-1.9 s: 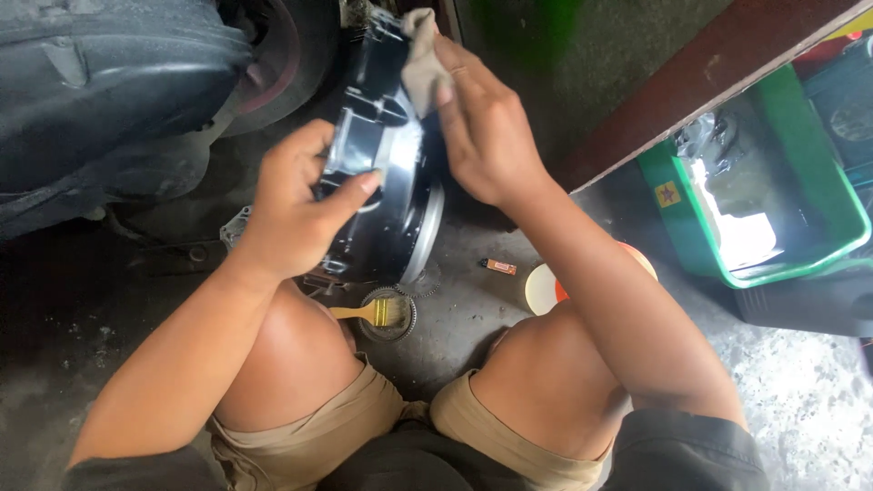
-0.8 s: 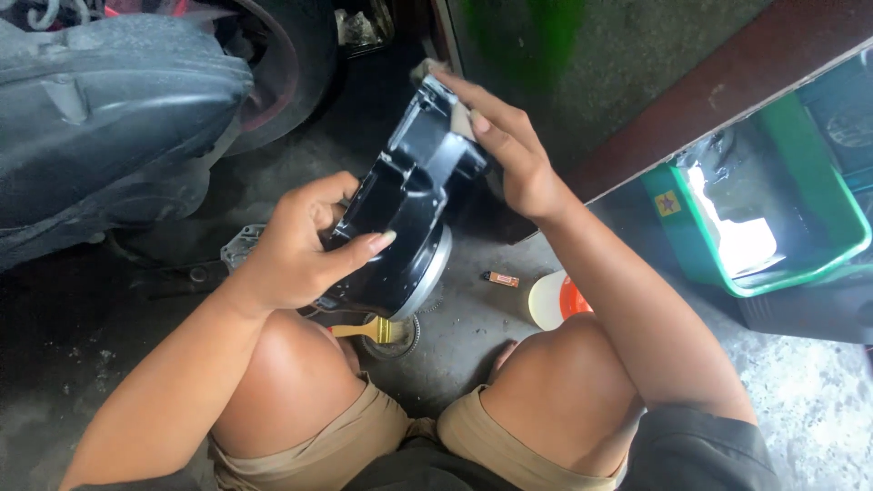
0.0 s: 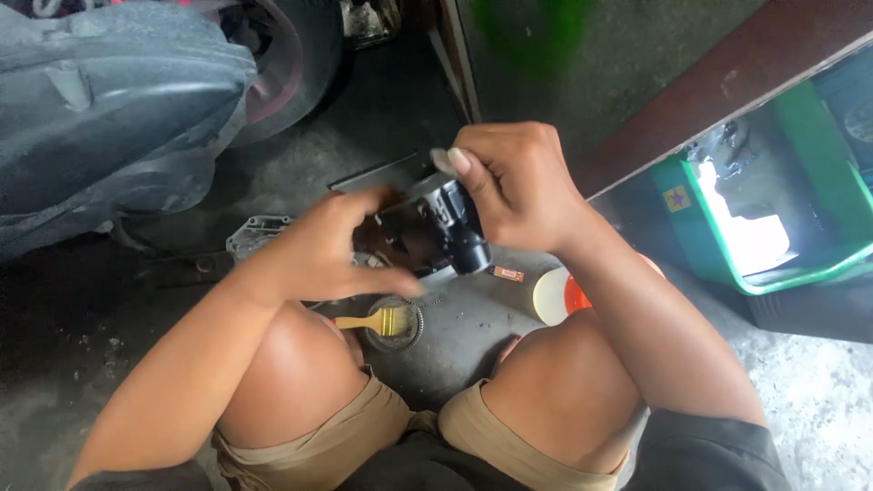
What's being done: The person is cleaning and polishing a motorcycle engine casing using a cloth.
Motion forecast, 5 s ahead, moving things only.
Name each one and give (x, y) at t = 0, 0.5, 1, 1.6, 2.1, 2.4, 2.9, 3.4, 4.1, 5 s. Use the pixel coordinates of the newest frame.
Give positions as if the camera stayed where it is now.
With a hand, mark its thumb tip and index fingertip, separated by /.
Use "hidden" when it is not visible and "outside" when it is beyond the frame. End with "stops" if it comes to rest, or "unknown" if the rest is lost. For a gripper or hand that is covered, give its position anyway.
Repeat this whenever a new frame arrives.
black engine casing: (426, 235) (422, 243) (403, 208) (381, 196) (384, 198) (400, 194) (382, 207) (379, 222) (390, 168) (353, 137)
beige cleaning cloth: (443, 161) (398, 181) (397, 125) (381, 132) (398, 122) (459, 105) (372, 140) (370, 144) (354, 155) (382, 159)
left hand: (421, 298)/(408, 233) (427, 215)/(405, 238) (381, 129)/(387, 183) (337, 113)/(316, 180) (344, 117)/(355, 177) (346, 118)/(358, 167) (326, 113)/(346, 173) (345, 124)/(349, 180) (316, 99)/(317, 161) (261, 88)/(263, 155)
right hand: (452, 142)/(473, 197) (405, 163)/(436, 212) (413, 129)/(411, 144) (397, 181)/(388, 114) (443, 149)/(428, 133) (473, 138)/(468, 122) (399, 206)/(387, 141) (382, 214)/(372, 140) (378, 235)/(360, 181) (411, 167)/(410, 155)

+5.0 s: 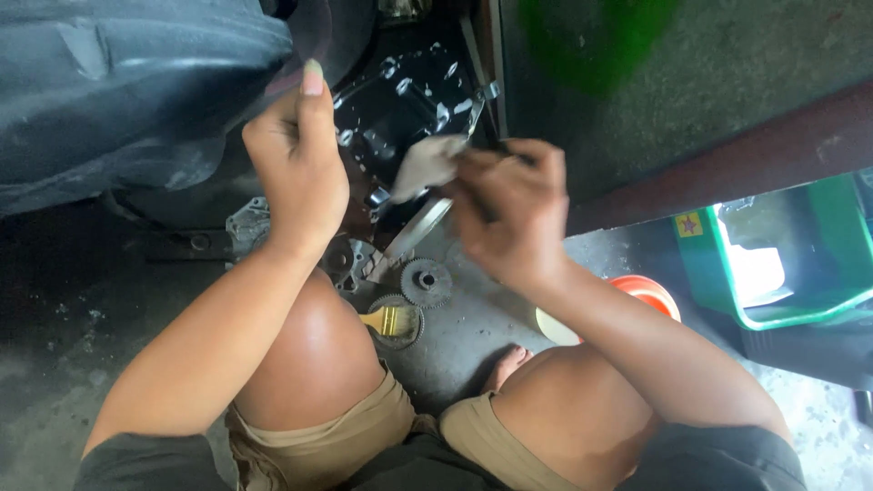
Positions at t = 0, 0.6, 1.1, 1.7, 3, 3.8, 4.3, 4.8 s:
black engine casing: (402, 139) (419, 180) (432, 210) (430, 210) (437, 230) (420, 197) (421, 198) (423, 189)
beige cleaning cloth: (427, 165) (449, 150) (493, 129) (469, 155) (479, 185) (453, 138) (458, 110) (480, 117)
left hand: (312, 75)/(302, 148) (367, 111)/(351, 175) (389, 119)/(385, 196) (398, 125)/(392, 203) (417, 142)/(394, 221) (357, 114)/(334, 189) (378, 116)/(351, 189) (359, 111)/(363, 201)
right hand: (456, 177)/(460, 165) (457, 194)/(449, 131) (503, 140)/(501, 147) (475, 171)/(455, 130) (478, 186)/(473, 166) (476, 201)/(468, 156) (481, 178)/(467, 155) (514, 181)/(480, 137)

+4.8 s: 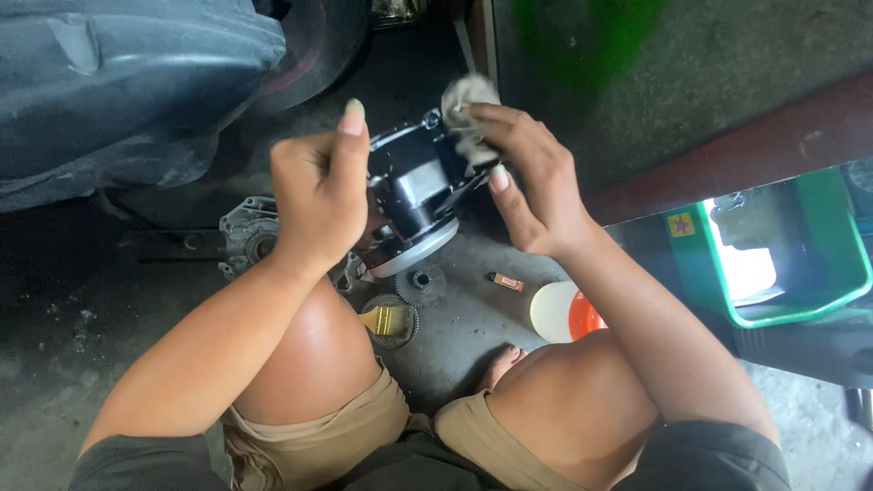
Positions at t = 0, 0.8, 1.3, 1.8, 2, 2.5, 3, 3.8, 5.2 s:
black engine casing: (413, 188) (404, 194) (401, 195) (420, 201) (425, 213) (456, 241) (438, 245) (404, 211) (396, 188)
beige cleaning cloth: (468, 116) (444, 129) (451, 137) (470, 138) (480, 165) (488, 188) (449, 208) (407, 145) (417, 133)
left hand: (349, 110)/(354, 200) (336, 105)/(312, 180) (333, 115)/(314, 190) (365, 131)/(343, 203) (373, 138)/(362, 223) (434, 220)/(420, 239) (462, 258)/(453, 253) (416, 200)/(411, 127) (407, 206)/(403, 103)
right hand: (501, 179)/(469, 136) (454, 203)/(450, 154) (478, 222)/(451, 162) (488, 143)/(476, 129) (488, 163)/(473, 169) (478, 175)/(491, 207) (434, 206)/(451, 216) (434, 202)/(425, 161) (423, 199)/(417, 134)

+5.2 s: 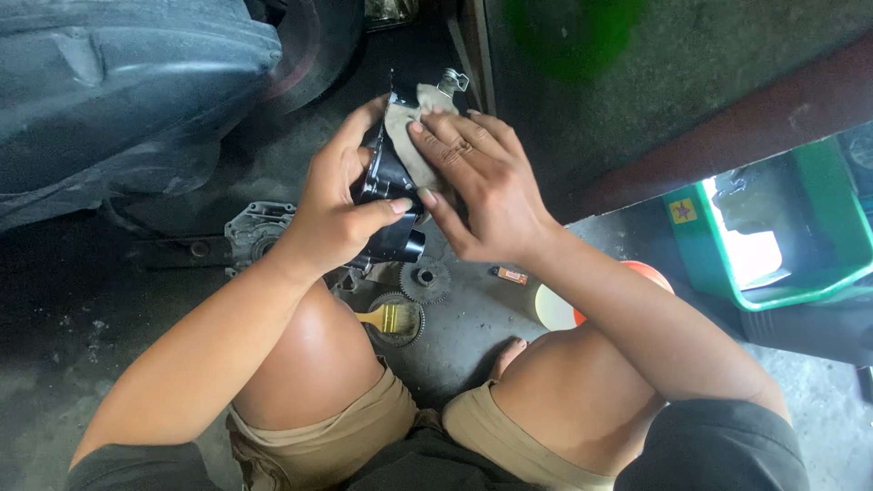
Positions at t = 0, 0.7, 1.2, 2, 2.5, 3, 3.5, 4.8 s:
black engine casing: (398, 184) (418, 206) (407, 191) (416, 183) (392, 160) (411, 155) (435, 173) (407, 168)
beige cleaning cloth: (416, 130) (419, 138) (420, 134) (429, 104) (429, 100) (454, 114) (479, 99) (450, 121)
left hand: (409, 202)/(401, 101) (426, 223)/(433, 162) (405, 204)/(403, 107) (420, 212)/(410, 110) (400, 183)/(377, 84) (417, 202)/(393, 94) (427, 233)/(420, 121) (352, 131)/(367, 129)
right hand: (425, 194)/(416, 131) (453, 161)/(422, 161) (446, 175)/(428, 139) (437, 162)/(432, 101) (423, 186)/(433, 112) (448, 164)/(451, 98) (483, 137)/(466, 98) (433, 182)/(468, 81)

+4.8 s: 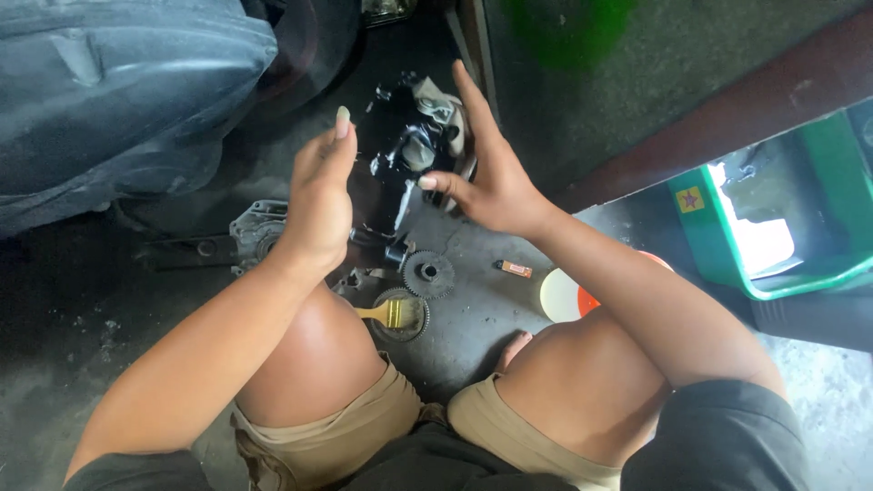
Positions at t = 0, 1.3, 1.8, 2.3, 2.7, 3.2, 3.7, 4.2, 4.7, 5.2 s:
black engine casing: (402, 161) (395, 177) (394, 173) (388, 123) (383, 136) (393, 144) (398, 144) (391, 135) (377, 129) (392, 162)
beige cleaning cloth: (443, 112) (403, 121) (394, 113) (383, 141) (387, 147) (405, 138) (465, 127) (419, 165) (472, 127) (423, 135)
left hand: (345, 126)/(361, 124) (352, 143)/(409, 121) (333, 147)/(395, 125) (271, 149)/(330, 115) (290, 149)/(341, 120) (348, 151)/(330, 172) (354, 140)/(328, 168) (335, 148)/(322, 162) (291, 141)/(303, 141) (334, 170)/(352, 151)
right hand: (428, 174)/(460, 71) (388, 189)/(404, 111) (375, 192)/(396, 105) (399, 222)/(382, 170) (386, 198)/(390, 160) (422, 177)/(419, 165) (480, 160)/(474, 156) (438, 179)/(420, 132) (484, 138)/(477, 113) (442, 146)/(417, 124)

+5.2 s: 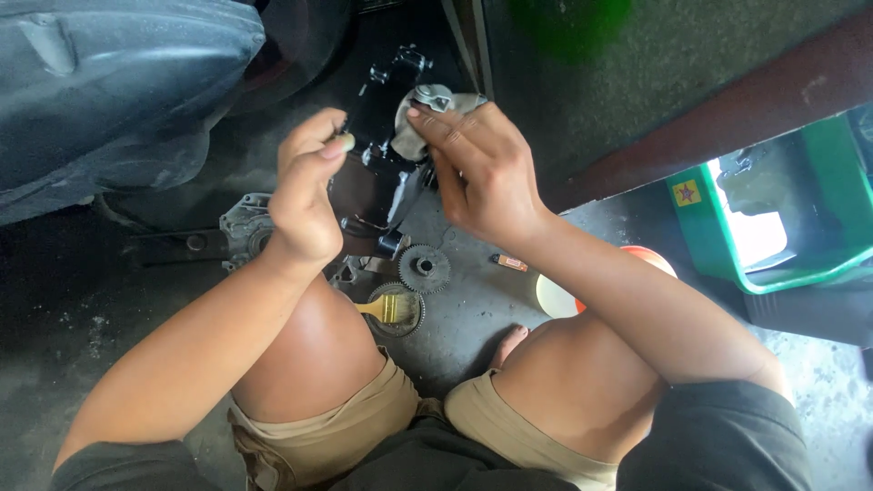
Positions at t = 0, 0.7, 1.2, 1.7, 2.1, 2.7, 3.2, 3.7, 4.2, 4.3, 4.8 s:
black engine casing: (387, 153) (417, 140) (412, 181) (420, 212) (430, 211) (401, 178) (407, 182) (402, 175) (392, 158) (393, 160) (415, 193)
beige cleaning cloth: (420, 125) (532, 76) (466, 137) (446, 175) (470, 132) (441, 165) (439, 193) (456, 123) (438, 124) (444, 130) (455, 144)
left hand: (327, 162)/(346, 141) (364, 134)/(345, 182) (367, 149)/(332, 200) (387, 186)/(352, 233) (378, 184)/(342, 233) (341, 157)/(300, 211) (353, 163)/(314, 218) (345, 152)/(302, 206) (328, 141)/(294, 196) (330, 144)/(291, 198) (357, 165)/(331, 217)
right hand: (441, 138)/(414, 114) (545, 109)/(540, 114) (488, 183)/(437, 156) (473, 212)/(410, 151) (491, 140)/(477, 130) (485, 209)/(446, 169) (467, 194)/(454, 197) (488, 148)/(469, 118) (471, 153)/(438, 132) (475, 146)/(436, 108) (465, 158)/(446, 127)

